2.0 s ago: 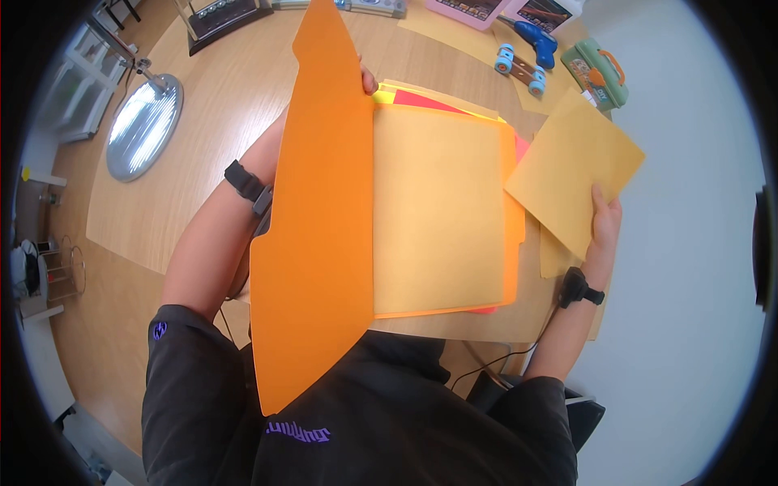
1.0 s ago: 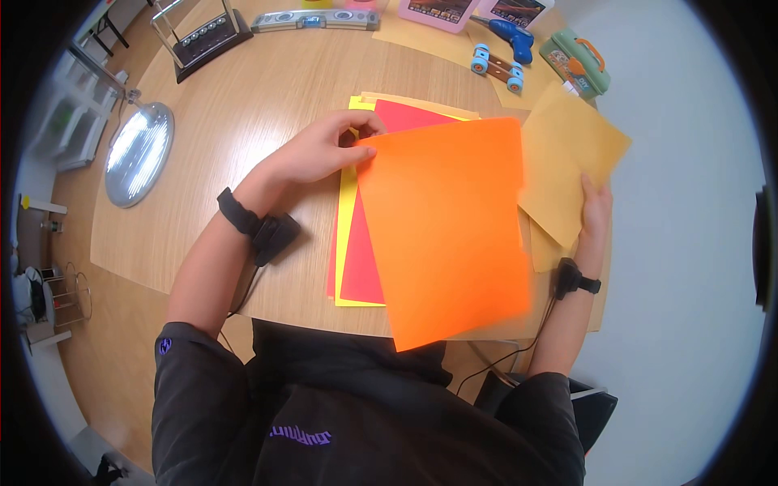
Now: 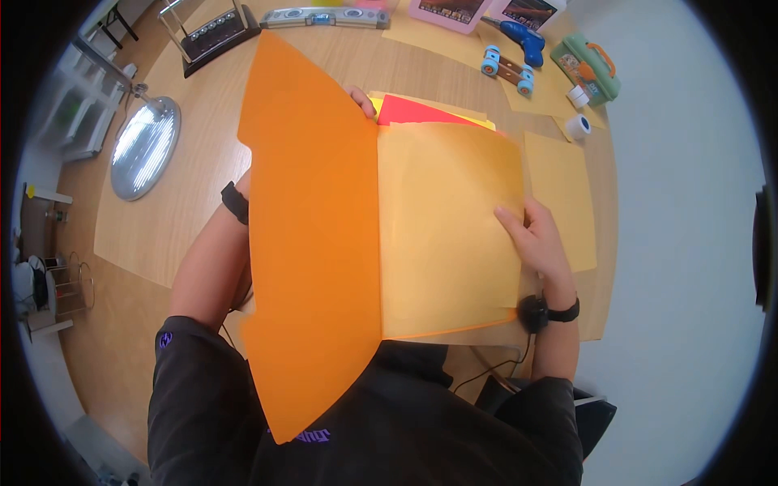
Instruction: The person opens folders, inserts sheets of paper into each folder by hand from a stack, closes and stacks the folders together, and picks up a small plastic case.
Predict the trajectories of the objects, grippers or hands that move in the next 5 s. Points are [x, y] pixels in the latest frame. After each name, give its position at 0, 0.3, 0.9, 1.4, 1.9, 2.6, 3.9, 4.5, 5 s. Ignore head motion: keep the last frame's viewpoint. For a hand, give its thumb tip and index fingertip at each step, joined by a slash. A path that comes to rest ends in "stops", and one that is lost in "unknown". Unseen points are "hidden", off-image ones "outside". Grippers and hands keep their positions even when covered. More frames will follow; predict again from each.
tan paper sheet: [562, 194] [562, 194] [562, 194] [557, 187] [593, 167] [457, 199] [439, 215] stops
tan paper sheet: hidden hidden hidden hidden [558, 195] [558, 195] [558, 195] [560, 201] [540, 193]
right hand: [499, 208]/[495, 198] [519, 191]/[528, 192] [561, 193]/[590, 184] [584, 188]/[598, 187] [635, 199]/[629, 188] [519, 187]/[522, 170] [555, 198]/[591, 179] [559, 202]/[601, 182] [548, 197]/[582, 168]

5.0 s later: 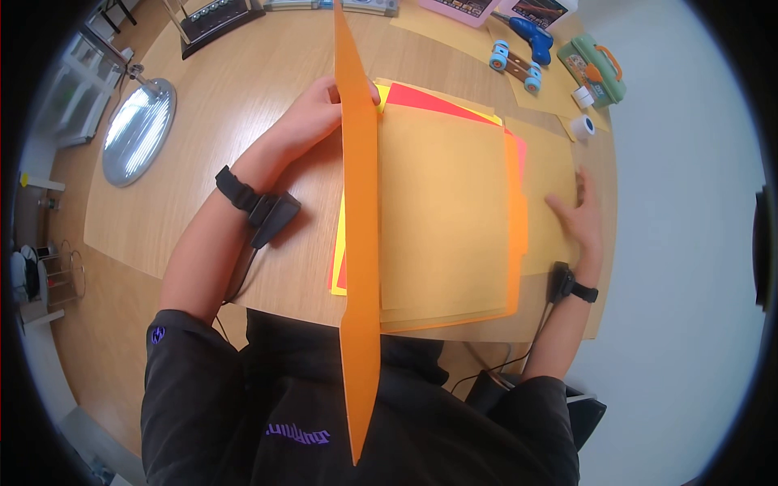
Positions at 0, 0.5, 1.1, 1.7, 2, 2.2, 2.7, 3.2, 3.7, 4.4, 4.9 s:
orange file folder: [371, 219] [368, 218] [363, 221] [391, 204] [456, 210] [452, 220] [454, 234] [453, 223] [470, 190] [491, 138] [476, 119]
stack of coloured folders: [428, 100] [428, 100] [428, 100] [428, 100] [428, 100] [428, 100] [428, 100] [376, 213] [387, 188] [533, 66] [521, 39]
tan paper sheet: [547, 192] [554, 195] [610, 165] [479, 199] hidden hidden hidden hidden hidden hidden hidden
left hand: [370, 104]/[378, 104] [370, 109]/[373, 103] [364, 95]/[371, 106] [376, 100]/[378, 99] [382, 110]/[383, 105] [381, 112]/[377, 90] [404, 167]/[392, 97] [412, 118]/[404, 107] [442, 137]/[442, 103] [418, 104]/[395, 38] [367, 101]/[367, 65]
right hand: [550, 196]/[585, 169] [558, 197]/[594, 172] [623, 190]/[620, 183] [507, 195]/[509, 189] [523, 204]/[517, 192] [531, 203]/[522, 195] [508, 216]/[517, 186] [505, 211]/[522, 179] [524, 188]/[552, 158] [542, 180]/[556, 152] [516, 183]/[523, 153]

